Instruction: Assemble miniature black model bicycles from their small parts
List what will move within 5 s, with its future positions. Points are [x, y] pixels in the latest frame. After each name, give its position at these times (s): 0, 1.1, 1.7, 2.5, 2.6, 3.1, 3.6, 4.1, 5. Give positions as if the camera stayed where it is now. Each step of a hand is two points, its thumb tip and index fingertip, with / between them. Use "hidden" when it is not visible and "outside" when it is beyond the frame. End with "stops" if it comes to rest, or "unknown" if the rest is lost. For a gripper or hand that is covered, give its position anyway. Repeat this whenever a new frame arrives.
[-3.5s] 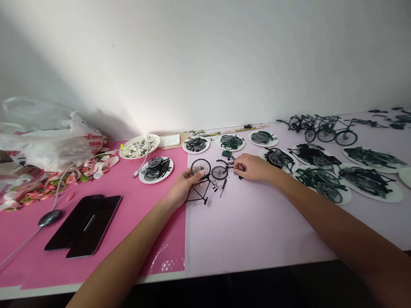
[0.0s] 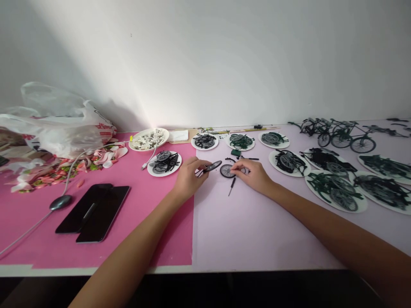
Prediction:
black miniature bicycle frame with wheel: [208, 168] [198, 158] [206, 163] [208, 167] [209, 166] [211, 167] [214, 169] [215, 173] [217, 175]
left hand: [205, 171]/[211, 165] [199, 161]/[197, 158] [206, 165]/[205, 162] [213, 169]/[213, 166] [214, 169]/[214, 167] [220, 171]/[217, 168] [221, 171]/[220, 167] [221, 179]/[225, 174] [226, 181]/[224, 184]
right hand: [231, 171]/[233, 171] [232, 171]/[232, 172] [232, 169]/[233, 170] [233, 169]/[232, 171] [233, 169]/[232, 170] [231, 169]/[232, 169] [228, 175]/[232, 177] [226, 177]/[231, 179] [232, 175]/[236, 180]

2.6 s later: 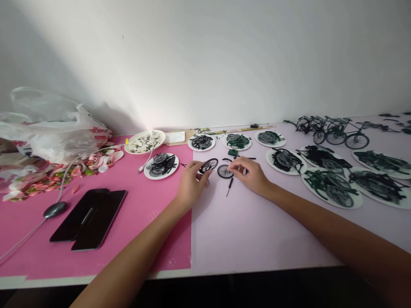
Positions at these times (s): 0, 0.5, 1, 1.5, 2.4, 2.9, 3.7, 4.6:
black miniature bicycle frame with wheel: [206, 168] [208, 168] [211, 170] [213, 174] [214, 176] [214, 177] [214, 178] [214, 172]
left hand: [211, 171]/[211, 168] [217, 172]/[214, 169] [218, 172]/[217, 168] [218, 180]/[222, 175] [223, 182]/[221, 184] [225, 181]/[220, 186] [224, 182]/[224, 179] [222, 177]/[221, 179]
right hand: [230, 169]/[230, 170] [228, 170]/[229, 170] [225, 176]/[229, 177] [223, 178]/[228, 180] [229, 175]/[233, 181] [230, 176]/[235, 183] [225, 177]/[235, 181] [227, 179]/[228, 183]

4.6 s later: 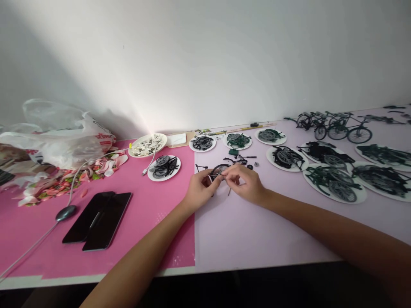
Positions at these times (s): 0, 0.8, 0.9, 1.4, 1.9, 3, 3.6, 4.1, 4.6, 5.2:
black miniature bicycle frame with wheel: [215, 172] [213, 169] [209, 167] [207, 164] [204, 163] [203, 163] [203, 163] [206, 165] [209, 167] [214, 173]
left hand: [223, 177]/[222, 178] [217, 170]/[217, 170] [214, 168]/[213, 166] [209, 166]/[207, 163] [207, 165]/[201, 163] [205, 165]/[202, 162] [207, 165]/[201, 163] [209, 168]/[203, 164] [213, 171]/[208, 166] [217, 178]/[217, 170]
right hand: [228, 178]/[228, 182] [226, 177]/[232, 168] [228, 175]/[233, 165] [225, 174]/[222, 173] [219, 182]/[213, 172] [223, 177]/[218, 172] [221, 179]/[216, 177] [220, 180]/[220, 182] [222, 176]/[219, 178] [224, 175]/[221, 177]

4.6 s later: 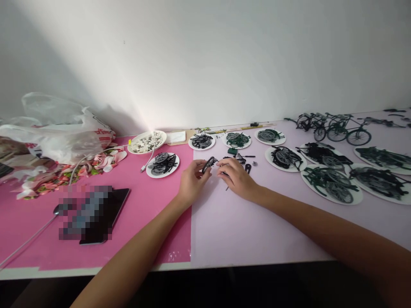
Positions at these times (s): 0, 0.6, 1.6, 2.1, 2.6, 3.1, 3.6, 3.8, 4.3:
black miniature bicycle frame with wheel: [207, 165] [212, 171] stops
left hand: [211, 169]/[206, 165] [215, 176]/[216, 169] [219, 177]/[218, 171] [221, 176]/[218, 171] [222, 176]/[217, 171] [224, 176]/[218, 172] [221, 176]/[216, 171] stops

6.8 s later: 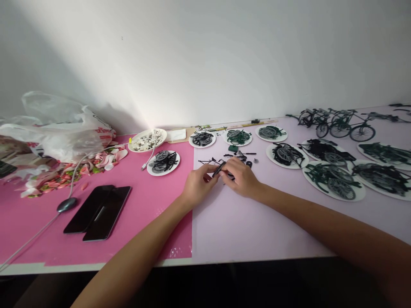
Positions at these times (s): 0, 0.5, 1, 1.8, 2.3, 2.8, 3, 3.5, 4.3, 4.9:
right hand: [223, 173]/[223, 177] [223, 170]/[225, 176] [223, 172]/[225, 175] [223, 172]/[225, 175] [223, 173]/[225, 176] [224, 170]/[232, 179] stops

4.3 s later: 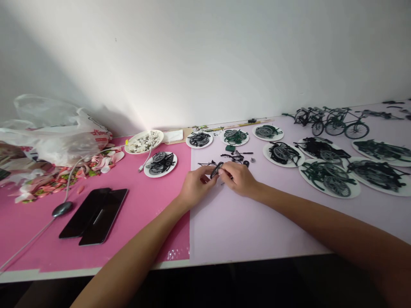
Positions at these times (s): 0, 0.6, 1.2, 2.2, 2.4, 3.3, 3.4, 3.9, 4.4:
right hand: [221, 171]/[226, 178] [221, 172]/[226, 179] [221, 172]/[226, 179] [222, 173]/[227, 181] [221, 175]/[226, 181] [222, 173]/[225, 180] [221, 174]/[223, 178] [223, 171]/[218, 174] [223, 172]/[218, 175]

